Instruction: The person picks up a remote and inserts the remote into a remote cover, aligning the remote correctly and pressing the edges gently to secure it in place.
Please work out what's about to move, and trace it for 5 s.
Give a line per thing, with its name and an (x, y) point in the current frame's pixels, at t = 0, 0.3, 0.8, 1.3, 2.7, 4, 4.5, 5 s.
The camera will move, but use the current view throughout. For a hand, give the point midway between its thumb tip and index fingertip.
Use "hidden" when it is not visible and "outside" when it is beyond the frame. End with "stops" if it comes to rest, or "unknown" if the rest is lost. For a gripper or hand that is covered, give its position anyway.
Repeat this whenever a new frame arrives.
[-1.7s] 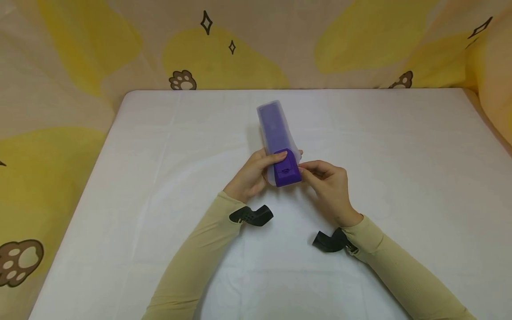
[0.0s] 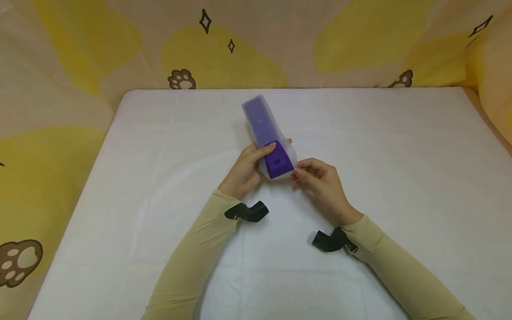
purple and white remote control: (268, 139) (268, 139) (267, 139) (271, 144) (270, 144) (277, 139) (281, 141) (291, 139)
translucent silicone remote cover: (268, 138) (268, 139) (267, 138) (271, 143) (270, 144) (277, 138) (281, 141) (291, 139)
left hand: (274, 139) (275, 141) (272, 141) (274, 141) (276, 146) (280, 153) (284, 159) (289, 161)

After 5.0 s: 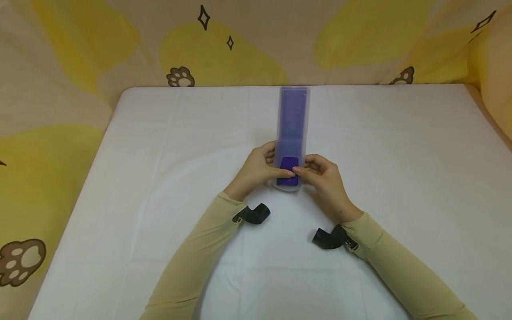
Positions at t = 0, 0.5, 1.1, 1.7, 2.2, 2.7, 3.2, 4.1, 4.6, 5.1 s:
purple and white remote control: (291, 138) (292, 135) (281, 133) (294, 126) (294, 125) (297, 125) stops
translucent silicone remote cover: (291, 138) (292, 135) (281, 133) (294, 126) (294, 125) (297, 125) stops
left hand: (289, 159) (289, 155) (280, 152) (282, 167) (281, 166) (274, 163) (274, 160) (275, 158) (273, 160) (273, 162)
right hand: (293, 166) (291, 163) (281, 158) (292, 150) (289, 150) (292, 148) stops

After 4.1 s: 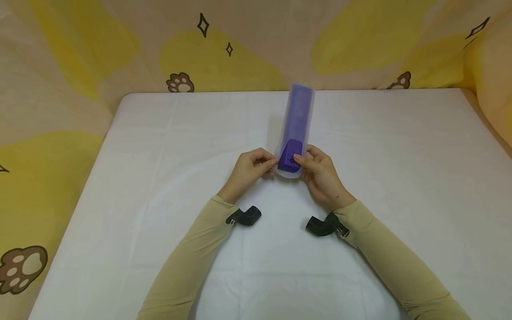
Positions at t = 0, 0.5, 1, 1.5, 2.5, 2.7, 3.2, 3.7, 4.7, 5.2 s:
purple and white remote control: (296, 131) (295, 131) (296, 133) (296, 134) (284, 134) (274, 138) (271, 138) (277, 141) (279, 144) (286, 141)
translucent silicone remote cover: (296, 131) (295, 131) (296, 133) (296, 134) (284, 134) (274, 138) (271, 138) (277, 141) (279, 144) (286, 141)
left hand: (274, 162) (272, 164) (272, 166) (272, 167) (268, 145) (265, 137) (263, 133) (267, 135) (267, 137) (273, 144)
right hand: (292, 151) (291, 152) (292, 153) (292, 152) (284, 160) (278, 165) (281, 158) (280, 156) (284, 156) (288, 153)

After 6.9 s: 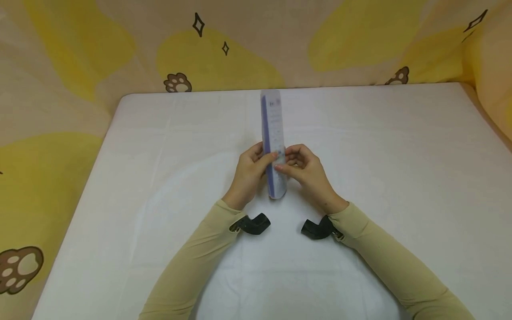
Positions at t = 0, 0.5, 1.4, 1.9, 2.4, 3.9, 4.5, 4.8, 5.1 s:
purple and white remote control: (274, 145) (267, 145) (278, 134) (279, 131) (280, 130) (280, 132) (280, 132) (279, 134) (280, 136)
translucent silicone remote cover: (274, 145) (267, 145) (278, 134) (279, 131) (280, 130) (280, 132) (280, 132) (279, 134) (280, 136)
right hand: (277, 161) (272, 167) (279, 159) (282, 155) stops

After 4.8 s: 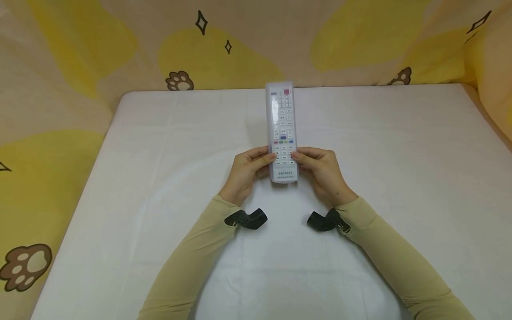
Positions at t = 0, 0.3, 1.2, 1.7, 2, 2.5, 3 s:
purple and white remote control: (282, 133) (282, 136) (281, 145) stops
translucent silicone remote cover: (282, 133) (282, 136) (281, 145) stops

